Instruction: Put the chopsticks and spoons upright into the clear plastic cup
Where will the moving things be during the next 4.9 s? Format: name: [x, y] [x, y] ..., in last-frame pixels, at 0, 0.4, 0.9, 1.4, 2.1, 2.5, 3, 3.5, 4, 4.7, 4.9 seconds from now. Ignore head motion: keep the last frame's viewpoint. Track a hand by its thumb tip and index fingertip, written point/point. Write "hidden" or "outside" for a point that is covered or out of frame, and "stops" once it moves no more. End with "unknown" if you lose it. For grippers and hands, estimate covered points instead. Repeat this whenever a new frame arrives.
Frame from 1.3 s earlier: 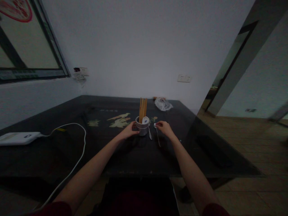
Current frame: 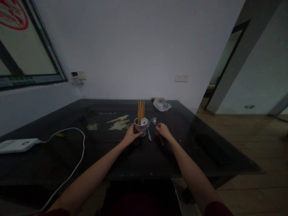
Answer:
long metal spoon: [158, 131] [157, 126] [153, 119] [132, 104] [134, 116] stops
right hand: [157, 128]/[157, 129] [156, 120]/[158, 122] [160, 113]/[161, 115] [143, 102]/[145, 104] [136, 115]/[137, 115] [137, 117]/[138, 118] [136, 118]/[138, 118] [136, 118]/[138, 119] [136, 119]/[138, 119] [152, 118]/[152, 121] [152, 124]/[153, 126]

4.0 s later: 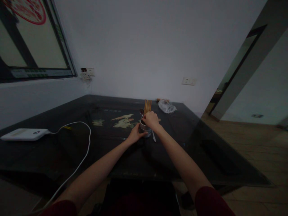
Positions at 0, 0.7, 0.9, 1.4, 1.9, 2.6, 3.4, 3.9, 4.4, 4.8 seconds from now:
shiny metal spoon: [153, 135] [153, 135] [153, 135] [154, 135] [155, 134] [159, 131] [157, 116] [142, 122] [143, 123] [140, 120]
left hand: [148, 133]/[144, 124] [147, 133]/[144, 125] [148, 133]/[144, 124] [148, 133]/[144, 124] [147, 132]/[143, 123] [145, 128]/[142, 119] [141, 123]/[139, 116] [141, 122]/[142, 121] [143, 122]/[145, 123] [140, 119]/[141, 120]
right hand: [143, 119]/[144, 119] [158, 119]/[158, 122] [157, 125]/[158, 127] [153, 131]/[155, 131] [155, 132]/[155, 132] [159, 131]/[159, 130] [156, 119]/[156, 119] [142, 127]/[143, 127] [142, 127]/[143, 127] [150, 121]/[150, 128]

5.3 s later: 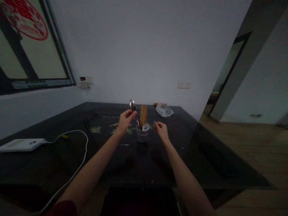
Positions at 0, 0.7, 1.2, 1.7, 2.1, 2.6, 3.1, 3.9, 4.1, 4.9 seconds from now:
shiny metal spoon: [135, 114] [140, 119] [141, 121] [142, 122] [141, 123] stops
left hand: [137, 113]/[136, 115] [141, 118]/[141, 120] [141, 121]/[141, 122] [141, 122]/[141, 123] [141, 123]/[141, 125] [135, 119]/[135, 125] [133, 123]/[133, 129] [137, 138]/[140, 135] [138, 139]/[140, 134] [140, 140]/[142, 133]
right hand: [155, 122]/[155, 128] [154, 131]/[151, 130] [154, 131]/[152, 132] [154, 132]/[153, 133] [154, 132]/[153, 134] [153, 132]/[154, 133] [154, 134]/[154, 134] [152, 134]/[152, 131] [151, 137]/[150, 130] [143, 141]/[144, 131]

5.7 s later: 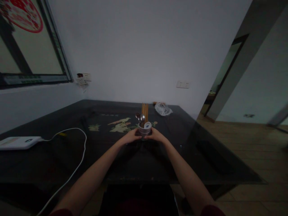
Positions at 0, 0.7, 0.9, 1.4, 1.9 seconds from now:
clear plastic cup with utensils: [144, 132] [167, 132] [171, 132] stops
long metal spoon: [139, 121] [162, 121] [167, 121] stops
shiny metal spoon: [143, 123] [165, 123] [169, 123] stops
left hand: [142, 138]/[143, 130] [161, 140]/[162, 131] [166, 139]/[166, 130] [167, 143]/[168, 133] [168, 143]/[168, 132]
right hand: [145, 139]/[145, 129] [166, 138]/[166, 130] [170, 138]/[170, 130] [172, 138]/[172, 129] [172, 138]/[172, 129]

